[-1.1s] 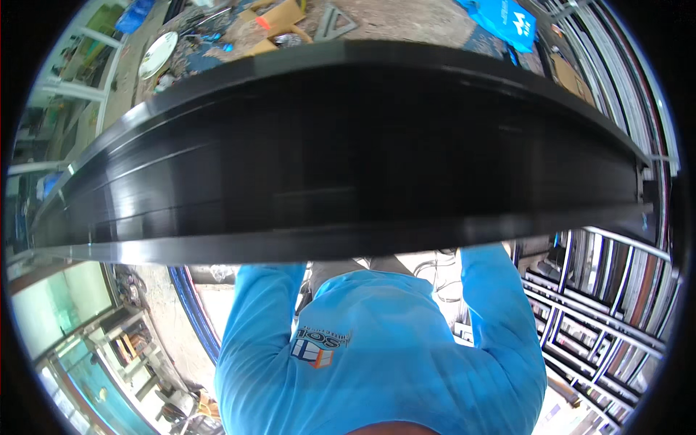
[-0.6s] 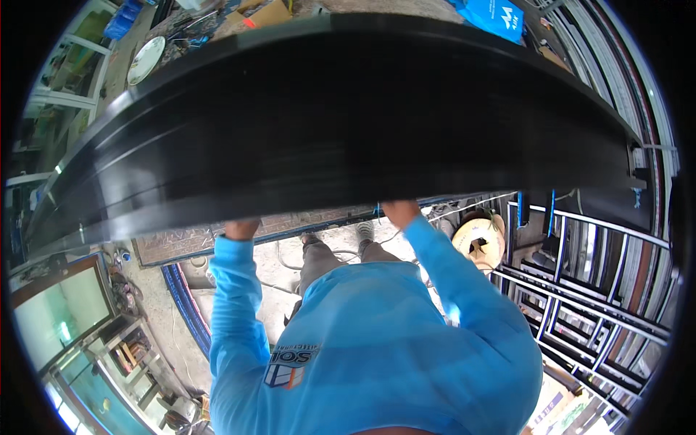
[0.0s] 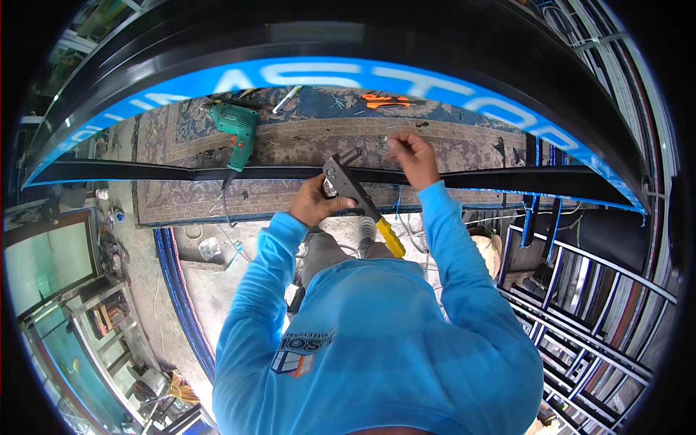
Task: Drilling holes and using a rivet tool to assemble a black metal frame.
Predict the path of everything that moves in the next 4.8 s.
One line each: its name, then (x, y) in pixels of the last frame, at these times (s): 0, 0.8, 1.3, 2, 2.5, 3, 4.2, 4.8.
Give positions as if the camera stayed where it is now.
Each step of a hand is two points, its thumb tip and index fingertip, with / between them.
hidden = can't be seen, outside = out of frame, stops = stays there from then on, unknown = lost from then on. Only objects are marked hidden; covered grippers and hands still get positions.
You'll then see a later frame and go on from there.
hand rivet tool with yellow grip: (355, 194) (379, 207) (388, 208) (408, 202) (403, 211) (409, 208) (420, 209) (417, 207)
small silver rivet: (386, 139) (399, 177) hidden hidden hidden hidden hidden hidden
left hand: (352, 205)/(347, 184) (375, 221)/(366, 195) (404, 201)/(396, 201) (405, 226)/(403, 185) (413, 197)/(404, 196) (420, 194)/(410, 194) (411, 231)/(402, 228) (414, 236)/(404, 231)
right hand: (392, 143)/(391, 141) (410, 168)/(404, 168) (415, 213)/(418, 200) (426, 230)/(432, 220) (437, 197)/(446, 179) (427, 189)/(430, 175) stops

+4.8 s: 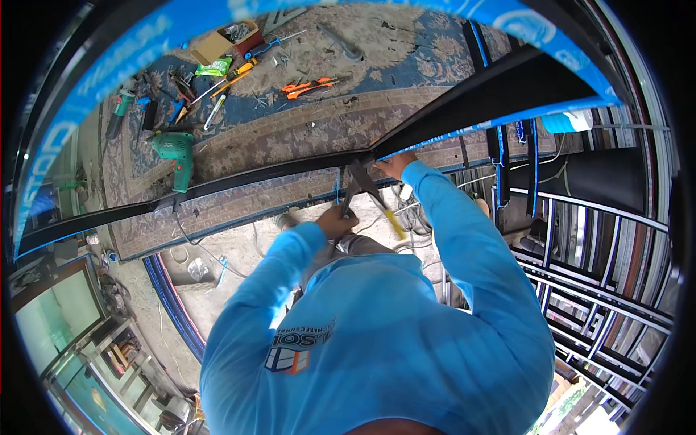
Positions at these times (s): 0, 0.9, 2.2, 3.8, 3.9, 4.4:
hand rivet tool with yellow grip: (365, 187) (362, 188) (363, 190) (261, 133) (268, 128) (275, 115)
left hand: (368, 218)/(359, 215) (372, 200)/(378, 201) (376, 202)/(380, 208) (255, 171)/(256, 157) (265, 156)/(266, 145) (199, 154)/(159, 146)

